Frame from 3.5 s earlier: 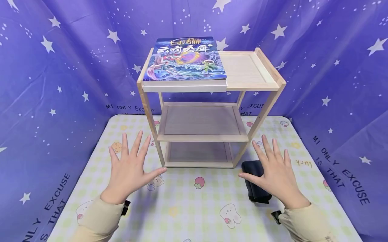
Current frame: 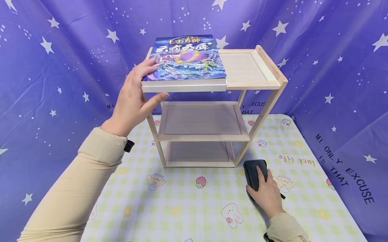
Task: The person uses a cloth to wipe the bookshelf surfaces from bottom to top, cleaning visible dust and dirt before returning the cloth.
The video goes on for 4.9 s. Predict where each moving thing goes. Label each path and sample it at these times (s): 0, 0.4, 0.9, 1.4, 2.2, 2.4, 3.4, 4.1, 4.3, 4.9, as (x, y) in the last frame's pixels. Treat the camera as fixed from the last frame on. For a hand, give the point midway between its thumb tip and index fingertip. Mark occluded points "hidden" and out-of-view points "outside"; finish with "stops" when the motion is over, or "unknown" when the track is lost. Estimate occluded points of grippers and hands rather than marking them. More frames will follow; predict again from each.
dark folded cloth: (258, 179) (257, 179) (255, 178) (251, 179) (237, 178) (236, 177) (227, 165) (224, 165) stops
right hand: (259, 177) (259, 176) (260, 177) (257, 177) (243, 178) (241, 176) (232, 165) (228, 165) stops

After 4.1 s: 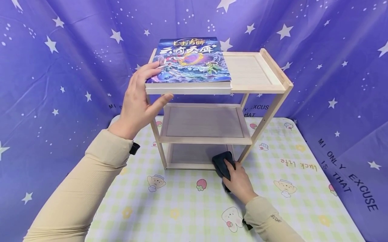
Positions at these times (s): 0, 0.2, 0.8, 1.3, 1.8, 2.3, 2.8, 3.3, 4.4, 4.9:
dark folded cloth: (226, 168) (226, 168) (224, 167) (222, 167) (217, 166) (212, 166) (206, 165) (198, 164) (185, 162) (182, 162)
right hand: (229, 168) (229, 168) (227, 168) (224, 167) (221, 167) (215, 167) (210, 167) (202, 166) (188, 164) (186, 165)

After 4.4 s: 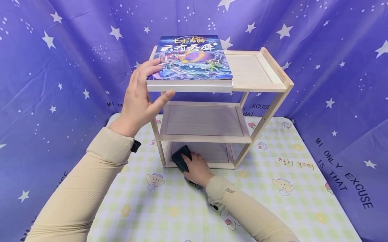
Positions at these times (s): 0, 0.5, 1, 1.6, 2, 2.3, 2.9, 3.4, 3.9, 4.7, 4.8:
dark folded cloth: (184, 161) (181, 160) (183, 161) (188, 161) (192, 162) (195, 162) (199, 163) (203, 163) (206, 163) (216, 163) (217, 163)
right hand: (188, 163) (185, 163) (187, 164) (192, 164) (196, 165) (199, 165) (204, 165) (208, 166) (211, 165) (220, 165) (221, 164)

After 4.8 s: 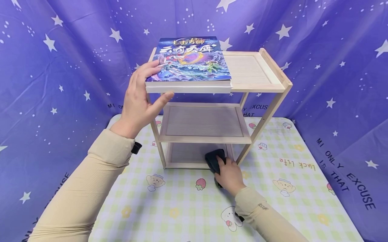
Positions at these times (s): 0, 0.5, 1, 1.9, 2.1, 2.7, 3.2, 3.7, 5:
dark folded cloth: (217, 164) (221, 164) (222, 164) (217, 164) (215, 163) (208, 163) (204, 163) (200, 163) (188, 162)
right hand: (222, 165) (225, 165) (227, 165) (222, 165) (219, 165) (212, 165) (208, 165) (203, 165) (192, 164)

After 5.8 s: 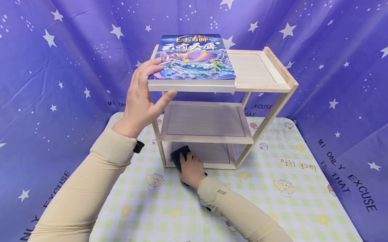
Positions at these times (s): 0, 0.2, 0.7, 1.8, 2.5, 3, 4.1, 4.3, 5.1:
dark folded cloth: (182, 160) (181, 160) (180, 159) (180, 162) (178, 166) (178, 168) (179, 173) (179, 172) (176, 164)
right hand: (186, 163) (184, 163) (183, 162) (181, 168) (181, 171) (182, 171) (183, 177) (183, 176) (180, 168)

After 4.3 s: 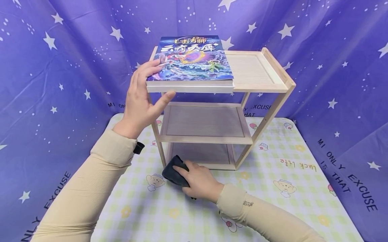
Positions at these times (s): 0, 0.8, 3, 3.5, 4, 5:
dark folded cloth: (178, 173) (175, 165) (173, 137) (176, 130) (174, 123) (174, 129)
right hand: (183, 177) (180, 168) (178, 139) (181, 132) (177, 125) (179, 132)

